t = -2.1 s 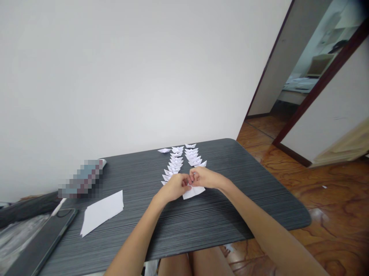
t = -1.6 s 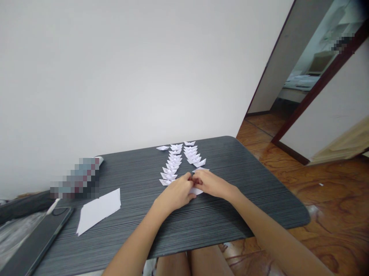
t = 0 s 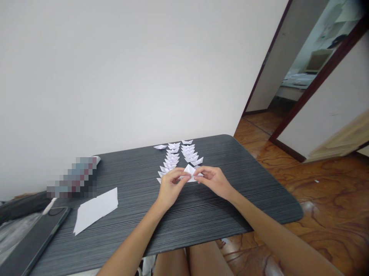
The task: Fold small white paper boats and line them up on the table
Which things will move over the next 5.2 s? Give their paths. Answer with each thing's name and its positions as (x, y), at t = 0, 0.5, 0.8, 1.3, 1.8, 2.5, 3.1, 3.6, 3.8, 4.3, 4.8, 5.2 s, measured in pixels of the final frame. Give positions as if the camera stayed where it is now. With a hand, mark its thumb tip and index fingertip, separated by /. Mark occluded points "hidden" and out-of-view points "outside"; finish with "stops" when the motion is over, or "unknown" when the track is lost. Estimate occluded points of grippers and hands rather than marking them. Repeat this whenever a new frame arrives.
white paper being folded into a boat: (190, 172) (191, 175) (191, 176) (193, 180) (190, 178) (194, 182) (193, 176) (196, 174) (197, 175) (195, 180) (197, 184) (196, 185)
left hand: (190, 178)/(191, 177) (189, 176)/(187, 176) (189, 177)/(181, 174) (187, 178)/(190, 170) (188, 180)/(189, 180) (192, 183)/(193, 177) (192, 181)/(193, 173) (190, 180)/(193, 176) (190, 180)/(195, 178) (195, 184)/(194, 189) (196, 184)/(195, 194) (199, 187)/(194, 195)
right hand: (195, 178)/(195, 176) (195, 176)/(202, 175) (195, 176)/(201, 174) (195, 178)/(193, 178) (195, 178)/(194, 180) (196, 179)/(192, 168) (196, 180)/(192, 172) (197, 177)/(193, 174) (197, 176)/(194, 174) (196, 177)/(194, 180) (194, 179)/(195, 184) (195, 175)/(202, 186)

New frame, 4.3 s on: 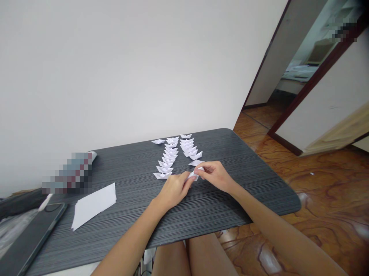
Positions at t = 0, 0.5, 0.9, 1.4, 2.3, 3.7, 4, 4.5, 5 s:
white paper being folded into a boat: (194, 175) (196, 178) (195, 179) (196, 182) (175, 164) (177, 154) (181, 153) (182, 157) (182, 157)
left hand: (194, 179)/(193, 183) (195, 178)/(195, 188) (198, 181)/(194, 189) (199, 177)/(200, 190) (182, 165)/(186, 162) (171, 158)/(171, 156) (174, 161)/(174, 159) (176, 163)/(177, 161) (174, 161)/(176, 155)
right hand: (195, 172)/(193, 174) (193, 174)/(194, 178) (195, 170)/(202, 180) (195, 171)/(197, 180) (180, 156)/(180, 161) (185, 152)/(183, 150) (187, 150)/(185, 148) (187, 156)/(185, 152) (188, 156)/(185, 152)

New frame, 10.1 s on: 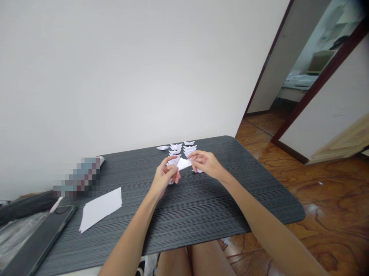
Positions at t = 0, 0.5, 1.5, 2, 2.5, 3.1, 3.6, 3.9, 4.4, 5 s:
white paper being folded into a boat: (183, 164) (185, 166) (184, 168) (184, 168) (184, 168) (186, 164) (185, 164) (186, 164) (183, 169) (182, 172)
left hand: (179, 168)/(178, 158) (182, 170)/(183, 159) (188, 174)/(185, 165) (187, 172)/(184, 164) (185, 170)/(183, 164) (184, 174)/(183, 161) (183, 169)/(181, 164) (183, 169)/(181, 167) (186, 175)/(185, 163) (180, 168)/(182, 169)
right hand: (191, 163)/(188, 159) (192, 165)/(187, 159) (185, 171)/(182, 166) (186, 169)/(180, 167) (189, 172)/(181, 172) (187, 168)/(184, 168) (186, 171)/(183, 170) (185, 170)/(185, 170) (185, 174)/(185, 179) (185, 178)/(183, 181)

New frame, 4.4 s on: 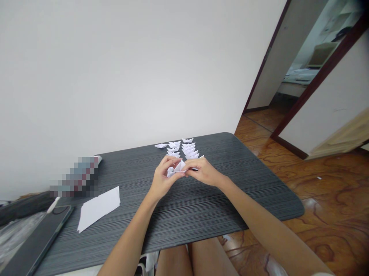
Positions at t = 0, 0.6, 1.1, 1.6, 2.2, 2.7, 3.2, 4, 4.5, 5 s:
white paper being folded into a boat: (180, 167) (179, 170) (181, 169) (181, 166) (184, 171) (187, 172) (187, 171) (182, 165) (182, 168) (185, 165)
left hand: (184, 173)/(183, 161) (178, 166)/(180, 167) (177, 168)/(181, 170) (182, 170)/(182, 169) (182, 171)/(182, 175) (183, 168)/(183, 182) (185, 169)/(183, 180) (180, 167)/(178, 175) (181, 166)/(180, 163) (184, 171)/(187, 170)
right hand: (183, 172)/(183, 177) (182, 177)/(181, 179) (183, 173)/(182, 163) (182, 172)/(181, 171) (184, 169)/(183, 171) (184, 166)/(185, 170) (183, 166)/(186, 174) (182, 171)/(186, 173) (187, 174)/(178, 158) (185, 165)/(184, 158)

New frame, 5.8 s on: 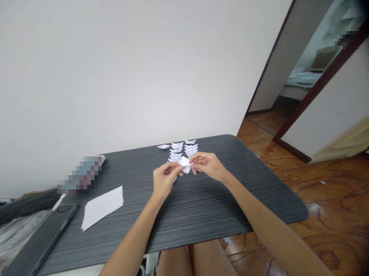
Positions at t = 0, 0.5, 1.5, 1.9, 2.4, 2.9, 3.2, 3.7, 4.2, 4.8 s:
left hand: (183, 167)/(181, 167) (182, 167)/(181, 166) (186, 169)/(186, 169) (185, 170)/(185, 170) (184, 170)/(185, 170) (183, 170)/(184, 167) (181, 169)/(183, 169) (184, 170)/(184, 174) (184, 168)/(182, 176) (180, 166)/(185, 161)
right hand: (190, 167)/(190, 164) (190, 164)/(194, 163) (186, 167)/(183, 165) (186, 167)/(181, 165) (187, 163)/(184, 166) (188, 161)/(186, 165) (187, 162)/(184, 165) (187, 163)/(184, 165) (185, 167)/(185, 172) (189, 166)/(183, 159)

